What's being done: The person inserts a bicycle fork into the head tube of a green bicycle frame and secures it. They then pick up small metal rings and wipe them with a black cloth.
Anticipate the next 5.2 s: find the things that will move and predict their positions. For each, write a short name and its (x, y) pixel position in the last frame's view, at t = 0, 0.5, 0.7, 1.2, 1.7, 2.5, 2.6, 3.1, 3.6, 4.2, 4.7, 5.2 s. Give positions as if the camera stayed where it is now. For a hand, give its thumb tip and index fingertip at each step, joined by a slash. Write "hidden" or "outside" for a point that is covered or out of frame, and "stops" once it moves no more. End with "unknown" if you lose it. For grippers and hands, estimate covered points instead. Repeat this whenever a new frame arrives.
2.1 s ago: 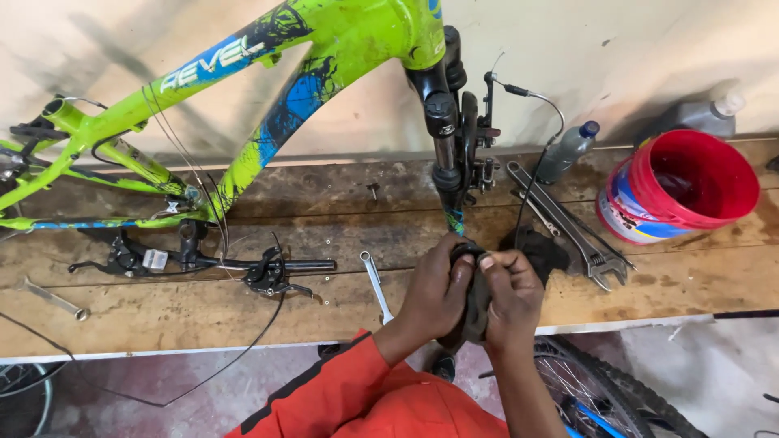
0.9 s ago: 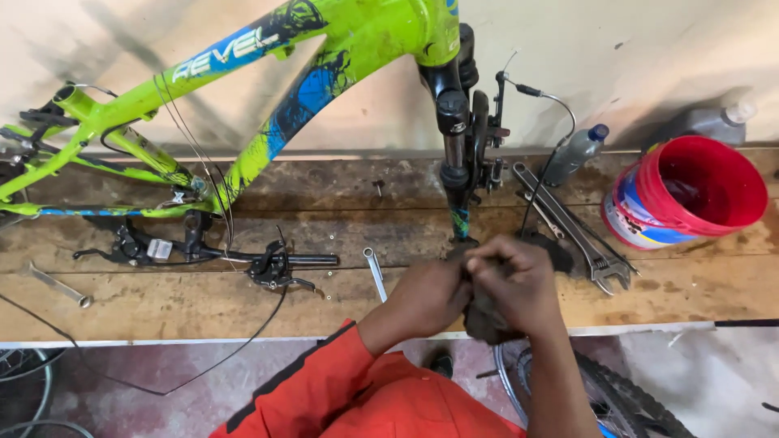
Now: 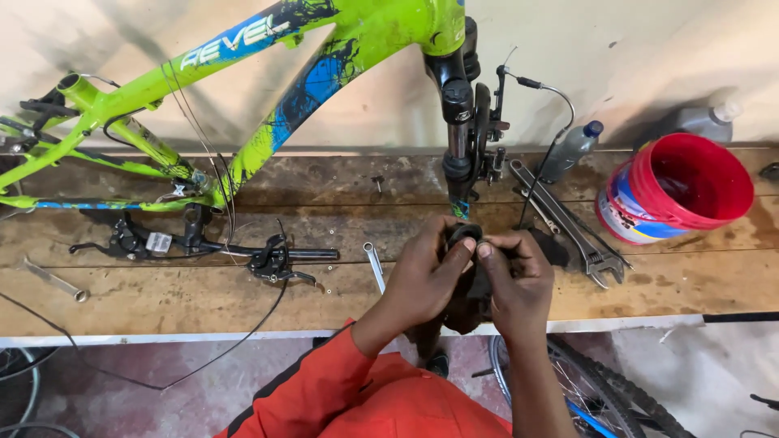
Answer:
olive-brown rag: (469, 298) (483, 273) (477, 282) (466, 267) (475, 276) (514, 245) (489, 240) (433, 251) (437, 243) (456, 262) (612, 221) (558, 262)
wide black headset cap ring: (465, 236) (468, 245) (471, 244) (461, 233) (476, 232) (415, 240) (431, 252) (427, 255) (433, 263) (440, 272) (434, 257) (425, 259)
left hand: (466, 243)/(466, 230) (464, 254)/(464, 247) (474, 250)/(474, 240) (455, 235)/(460, 229) (476, 238)/(484, 223) (421, 234)/(430, 244) (438, 248)/(449, 252) (434, 253)/(453, 249) (415, 231)/(437, 226) (443, 271)/(453, 258) (441, 254)/(451, 257) (430, 256)/(429, 261)
right hand: (486, 248)/(490, 244) (484, 242)/(486, 244) (495, 243)/(493, 244) (484, 235)/(481, 236) (503, 234)/(498, 235) (591, 227)/(590, 223) (536, 230)/(544, 221) (450, 266)/(454, 273) (484, 276)/(483, 276) (459, 275)/(462, 262) (635, 297)/(681, 270) (514, 260)/(519, 262)

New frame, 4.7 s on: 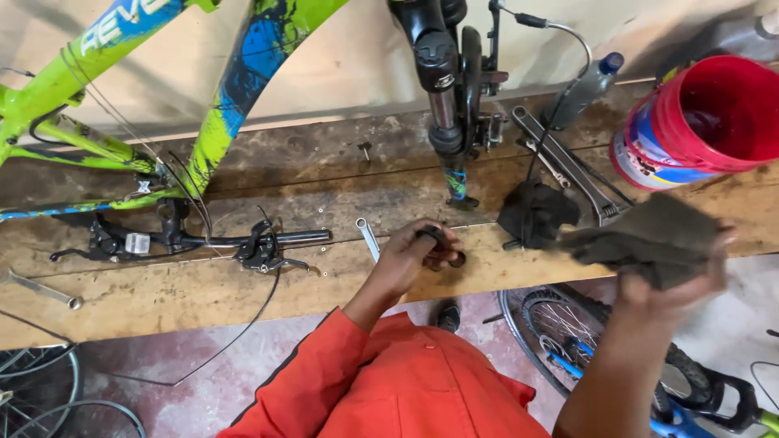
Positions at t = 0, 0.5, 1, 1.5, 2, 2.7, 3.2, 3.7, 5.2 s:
olive-brown rag: (645, 241) (575, 291) stops
black cloth: (537, 214) (537, 214) (538, 206) (531, 232) (442, 286) (445, 298) (435, 296) (452, 299) (420, 309)
wide black headset cap ring: (430, 238) (422, 236) (428, 235) (414, 227) (439, 235) (442, 227) (450, 222) hidden (429, 215)
left hand: (436, 234)/(448, 237) (426, 233)/(426, 237) (415, 227)/(430, 235) (418, 227)/(422, 238) (445, 233)/(449, 234) (437, 236)/(445, 241) (453, 239)/(441, 226) (446, 246)/(435, 236) (425, 221)/(415, 242)
right hand: (657, 269)/(713, 237) (519, 228)/(525, 229) (525, 220)/(534, 220) (608, 195)/(598, 235) (466, 233)/(464, 221) (463, 233)/(469, 242) (467, 225)/(470, 238) (460, 232)/(471, 243) (461, 228)/(458, 230)

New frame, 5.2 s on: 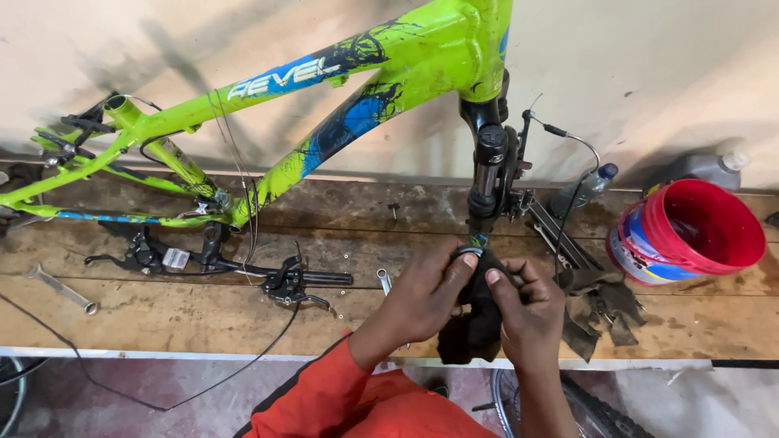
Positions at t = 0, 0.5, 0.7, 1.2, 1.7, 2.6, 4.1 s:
black cloth: (475, 316) (493, 320) (473, 307) (488, 308) (478, 304) (526, 336) (486, 339)
wide black headset cap ring: (470, 255) (465, 288) (474, 261) (482, 276) (437, 271) hidden hidden
left hand: (471, 256)/(458, 275) (474, 289)/(460, 293) (478, 265)/(471, 265) (482, 276)/(493, 266) (441, 269)/(441, 261) (446, 314)/(448, 296) (502, 315)/(498, 300)
right hand: (494, 272)/(490, 274) (491, 283)/(493, 288) (502, 270)/(497, 276) (501, 275)/(503, 281) (521, 262)/(513, 262) (559, 299)/(552, 299) (495, 315)/(499, 305)

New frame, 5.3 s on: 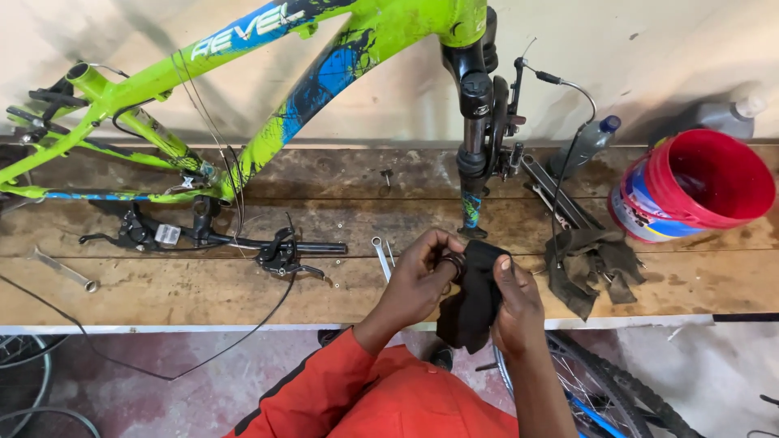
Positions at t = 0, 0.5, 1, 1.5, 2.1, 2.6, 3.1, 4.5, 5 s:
black cloth: (473, 296) (487, 274) (439, 239) (502, 285) (461, 295) (464, 288) (493, 256) (478, 304) (463, 297)
small black spacer rings: (452, 264) (443, 243) (442, 237) (440, 232) (456, 252) (458, 256) (455, 245) (470, 260) (454, 262)
left hand: (454, 256)/(463, 246) (444, 246)/(448, 238) (452, 250)/(430, 225) (441, 225)/(443, 226) (455, 251)/(458, 232) (453, 254)/(457, 227) (466, 235)/(468, 239) (467, 251)/(467, 274) (467, 242)/(476, 261)
right hand: (505, 256)/(475, 252) (529, 267)/(520, 278) (457, 285)/(440, 263) (572, 255)/(544, 239) (471, 255)/(464, 248) (475, 255)/(470, 248) (479, 250)/(510, 229) (494, 267)/(487, 264) (495, 255)/(486, 257)

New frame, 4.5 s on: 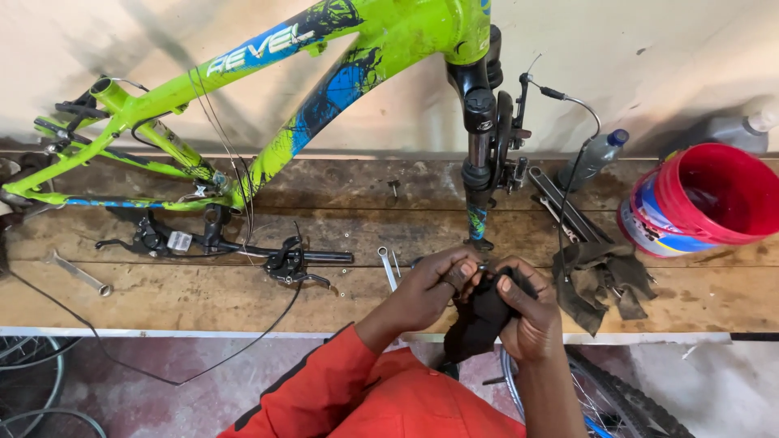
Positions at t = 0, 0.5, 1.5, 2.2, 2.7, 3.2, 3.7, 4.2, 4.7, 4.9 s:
black cloth: (483, 316) (469, 309) (508, 268) (464, 284) (483, 324) (475, 323) (484, 321) (483, 320) (486, 327) (488, 325)
small black spacer rings: (476, 273) (460, 274) (457, 270) (450, 271) (447, 272) (448, 273) (449, 275) (440, 265) (444, 286) (444, 286)
left hand: (472, 263)/(473, 286) (473, 254)/(482, 273) (477, 253)/(477, 270) (457, 247)/(481, 242) (452, 280)/(458, 282) (452, 269)/(456, 284) (449, 255)/(468, 273) (450, 262)/(451, 269) (426, 269)/(424, 277) (427, 273)/(423, 277)
right hand: (500, 280)/(494, 277) (501, 268)/(492, 269) (513, 241)/(513, 242) (455, 261)/(456, 246) (460, 285)/(456, 272) (456, 293)/(458, 261) (471, 284)/(476, 276) (476, 288)/(468, 274) (483, 282)/(482, 275) (486, 277)/(486, 271)

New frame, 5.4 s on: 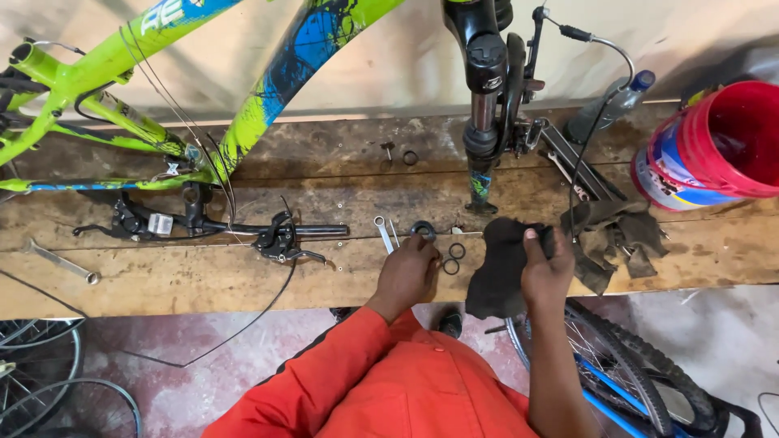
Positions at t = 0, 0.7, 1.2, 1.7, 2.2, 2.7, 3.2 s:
black cloth: (502, 268) (474, 258) (450, 246) (496, 257) (514, 247) (542, 219) (542, 219)
red plastic bucket: (712, 148) (712, 148) (712, 148) (712, 148) (712, 148) (712, 148) (730, 148)
left hand: (438, 263)/(433, 260) (491, 220)/(489, 214) (427, 196)/(448, 223) (493, 227)/(512, 222) (543, 249)/(548, 219) (707, 188)/(695, 174) (734, 123)/(711, 141)
right hand: (535, 235)/(531, 238) (500, 248)/(491, 217) (499, 288)/(455, 238) (524, 255)/(513, 238) (562, 230)/(565, 212) outside outside

